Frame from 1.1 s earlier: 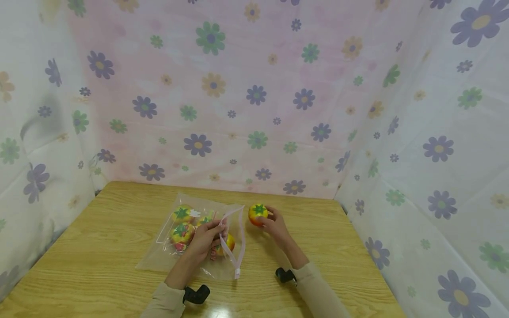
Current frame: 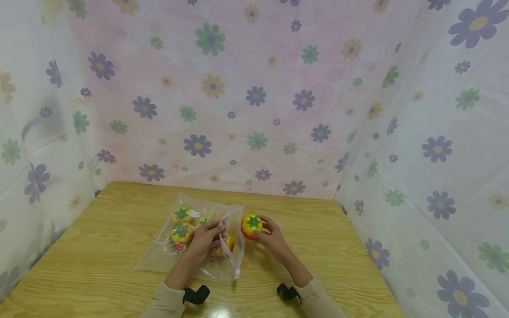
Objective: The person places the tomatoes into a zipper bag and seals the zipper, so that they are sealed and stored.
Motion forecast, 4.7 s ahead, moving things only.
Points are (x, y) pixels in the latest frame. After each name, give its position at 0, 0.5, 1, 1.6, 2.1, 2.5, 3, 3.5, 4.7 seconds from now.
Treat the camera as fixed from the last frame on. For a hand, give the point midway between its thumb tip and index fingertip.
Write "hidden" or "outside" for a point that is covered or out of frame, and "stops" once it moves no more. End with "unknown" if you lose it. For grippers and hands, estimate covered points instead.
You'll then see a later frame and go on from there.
red-yellow tomato: (252, 226) (248, 232) (242, 242) (241, 245) (239, 242) (238, 239) (232, 243) (231, 244) (226, 245)
right hand: (257, 225) (254, 231) (248, 241) (245, 244) (243, 241) (242, 238) (235, 241) stops

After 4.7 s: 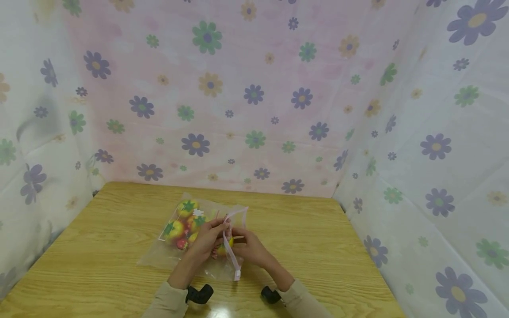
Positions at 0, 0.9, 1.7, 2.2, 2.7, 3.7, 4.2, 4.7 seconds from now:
red-yellow tomato: (225, 245) (226, 243) (226, 243) (226, 243) (226, 243) (224, 239) (218, 218) (217, 215)
clear zipper bag with tomatoes: (196, 235) (197, 236) (199, 238) (199, 237) (199, 237) (203, 229) (204, 216) (214, 214)
left hand: (234, 223) (235, 224) (234, 226) (232, 242) (233, 280) (227, 261) (200, 229) (188, 210)
right hand: (230, 240) (244, 235) (251, 236) (259, 226) (253, 216) (255, 216) (261, 213) (267, 209)

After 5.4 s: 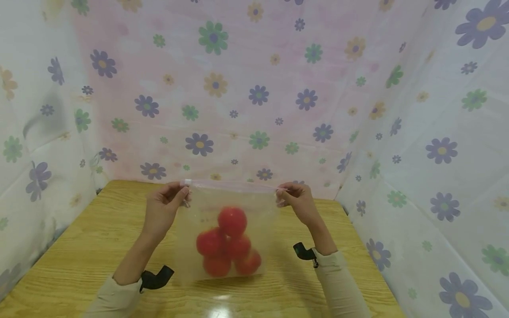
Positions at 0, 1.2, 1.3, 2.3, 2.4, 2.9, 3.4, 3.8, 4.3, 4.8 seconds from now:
left hand: (192, 189) (207, 187) (207, 187) (209, 190) (208, 189) (205, 189) (207, 189) stops
right hand: (281, 193) (278, 182) (275, 181) (224, 185) (224, 185) (229, 184) (221, 184) (219, 187) (217, 190) (216, 191)

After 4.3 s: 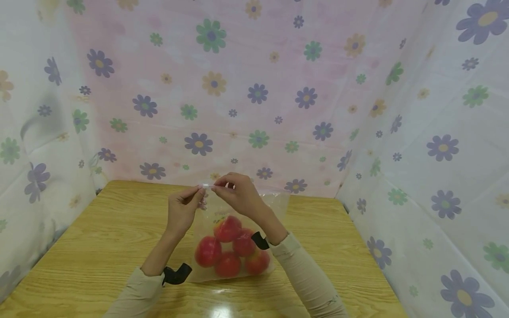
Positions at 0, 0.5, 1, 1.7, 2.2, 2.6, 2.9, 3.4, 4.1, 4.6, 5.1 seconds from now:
red-yellow tomato: (227, 229) (228, 230) (228, 231) (227, 232) (224, 233) (226, 234) (224, 236) stops
left hand: (209, 189) (209, 191) (209, 190) (208, 191) (208, 194) (207, 195) (207, 196) (202, 197) stops
right hand: (217, 190) (215, 191) (214, 191) (213, 194) (213, 196) (210, 196) (212, 197) (216, 198) (221, 198) stops

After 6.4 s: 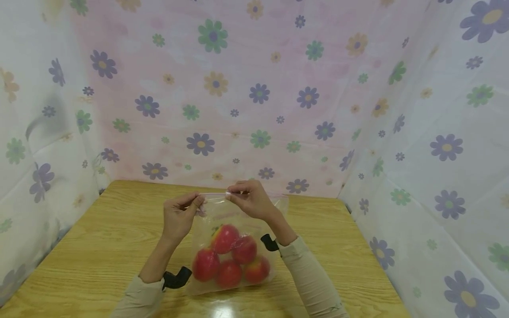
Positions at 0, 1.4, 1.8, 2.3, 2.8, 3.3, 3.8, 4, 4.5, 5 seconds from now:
red-yellow tomato: (225, 238) (222, 244) (218, 241) (216, 240) (214, 239) (213, 239) stops
clear zipper bag with tomatoes: (235, 242) (232, 243) (229, 240) (227, 239) (227, 238) (225, 237) stops
left hand: (206, 197) (204, 199) (199, 196) (194, 192) (192, 192) (190, 192) stops
right hand: (229, 197) (238, 201) (246, 201) (258, 201) (263, 201) (266, 201) (276, 199) stops

